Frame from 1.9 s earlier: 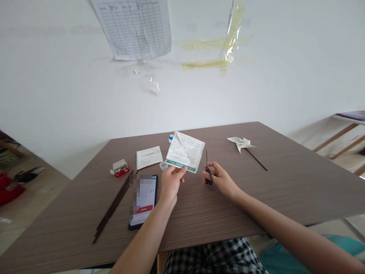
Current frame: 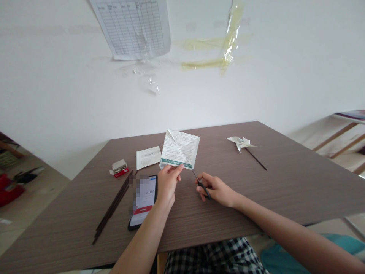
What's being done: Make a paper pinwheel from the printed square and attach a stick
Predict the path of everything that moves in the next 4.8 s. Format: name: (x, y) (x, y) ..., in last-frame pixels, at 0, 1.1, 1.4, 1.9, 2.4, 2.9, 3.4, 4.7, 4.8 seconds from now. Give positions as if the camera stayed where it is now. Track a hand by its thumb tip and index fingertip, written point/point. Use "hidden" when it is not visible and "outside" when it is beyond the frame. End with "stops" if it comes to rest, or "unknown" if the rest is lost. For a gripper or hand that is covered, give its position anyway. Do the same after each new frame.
printed paper square with green stripe: (180, 149) (184, 151) (184, 151) (183, 151) (183, 151) (186, 151) stops
left hand: (188, 162)/(181, 169) (190, 164)/(184, 169) (190, 164)/(182, 172) (191, 164)/(183, 172) (190, 165)/(185, 168) (193, 166)/(188, 171) (192, 166)/(187, 171) (190, 164)/(185, 170) (190, 163)/(183, 170)

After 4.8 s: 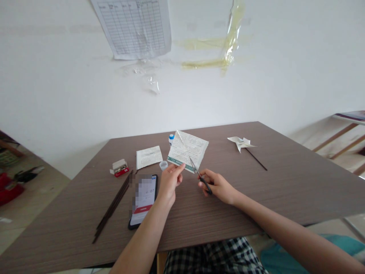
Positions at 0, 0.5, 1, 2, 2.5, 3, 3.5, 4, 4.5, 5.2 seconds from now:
printed paper square with green stripe: (188, 151) (186, 152) (186, 151) (187, 151) (187, 152) (188, 153) (185, 158) (197, 166) (196, 165) (199, 157)
small black-handled scissors: (200, 177) (200, 178) (200, 178) (200, 177) (200, 176) (200, 176) (210, 173) (215, 161) (215, 161) (221, 156)
left hand: (190, 163)/(183, 170) (190, 161)/(181, 172) (191, 162)/(182, 171) (191, 162)/(183, 171) (191, 163)/(183, 172) (190, 162)/(182, 172) (184, 160)/(177, 168) (188, 167)/(182, 175) (189, 165)/(183, 172) (200, 173)/(197, 173)
right hand: (194, 185)/(198, 182) (193, 185)/(197, 182) (194, 183)/(197, 181) (195, 183)/(197, 182) (194, 183)/(197, 182) (194, 182)/(198, 182) (202, 176)/(204, 171) (211, 165)/(212, 159) (209, 165)/(212, 160) (211, 161)/(217, 155)

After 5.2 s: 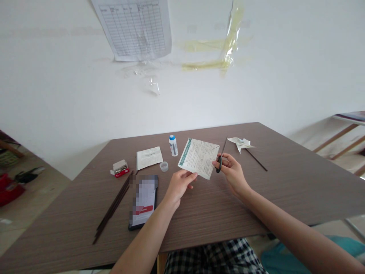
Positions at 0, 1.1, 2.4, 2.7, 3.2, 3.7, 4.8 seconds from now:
printed paper square with green stripe: (199, 158) (187, 156) (181, 150) (181, 149) (181, 150) (181, 150) (186, 151)
small black-handled scissors: (221, 157) (215, 164) (199, 183) stops
left hand: (200, 174)/(198, 173) (193, 169)/(190, 172) (189, 164)/(185, 171) (189, 164)/(185, 170) (190, 164)/(185, 171) (189, 164)/(185, 172) (191, 166)/(189, 172)
right hand: (212, 161)/(217, 156) (205, 164)/(209, 163) (194, 192)/(197, 189) (194, 192)/(197, 189) stops

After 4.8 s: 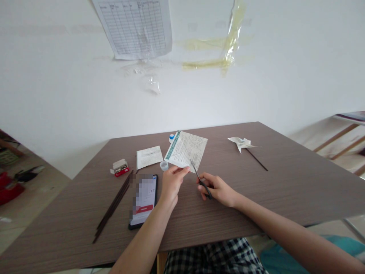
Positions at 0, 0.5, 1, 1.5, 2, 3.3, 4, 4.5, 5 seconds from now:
printed paper square with green stripe: (186, 151) (186, 151) (185, 152) (187, 153) (187, 153) (187, 154) (180, 161) (185, 167) (193, 174)
small black-handled scissors: (200, 181) (200, 180) (200, 181) (200, 182) (200, 181) (200, 180) (202, 181) (221, 165) (226, 165)
left hand: (191, 166)/(189, 171) (192, 166)/(189, 173) (188, 161)/(180, 176) (189, 163)/(181, 178) (190, 163)/(182, 177) (190, 164)/(182, 177) (186, 163)/(180, 174) (186, 172)/(182, 173) (186, 179)/(174, 163)
right hand: (194, 189)/(197, 186) (194, 189)/(198, 186) (193, 190)/(197, 187) (193, 188)/(197, 187) (193, 189)/(197, 186) (194, 189)/(198, 186) (197, 190)/(200, 183) (220, 170)/(219, 166) (229, 168)/(229, 168)

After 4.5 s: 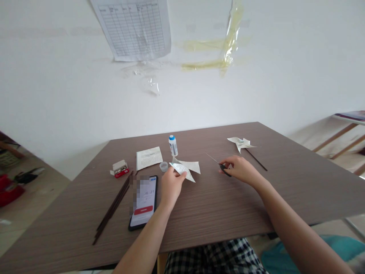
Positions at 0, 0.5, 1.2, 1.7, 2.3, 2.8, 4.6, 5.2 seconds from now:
printed paper square with green stripe: (185, 167) (193, 174) (193, 174) (194, 174) (190, 178) (203, 180) stops
small black-handled scissors: (221, 165) (226, 165) (227, 163) (221, 160) (191, 157) (179, 158) (174, 156) (174, 156)
glue bottle with blue top: (173, 146) (173, 146) (173, 146) (173, 146) (173, 146) (173, 146) (171, 141) (200, 146)
left hand: (185, 173)/(182, 174) (186, 180)/(174, 163) (189, 186)/(192, 177) (190, 187)/(192, 178) (183, 194)/(184, 187) (180, 195)/(184, 185) (178, 195)/(183, 186) (185, 195)/(189, 185)
right hand: (220, 170)/(219, 167) (229, 169)/(228, 168) (234, 166)/(229, 167) (224, 164)/(225, 163) (195, 158)/(194, 158) (180, 160)/(181, 158) (169, 145)/(168, 140) (201, 149)/(201, 134)

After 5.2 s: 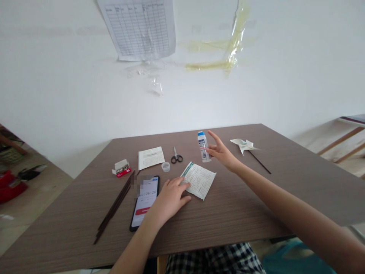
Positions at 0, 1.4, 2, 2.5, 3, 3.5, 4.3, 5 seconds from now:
glue bottle with blue top: (204, 147) (208, 166) (208, 167) (208, 167) (216, 161) (215, 155) (217, 152) (189, 145)
left hand: (187, 196)/(191, 186) (198, 190)/(199, 178) stops
right hand: (204, 150)/(204, 134) (203, 170)/(209, 173) (203, 172)/(209, 174) (203, 172)/(209, 175) (214, 166)/(208, 153) (220, 159)/(209, 151) (218, 153)/(211, 152) (194, 151)/(183, 145)

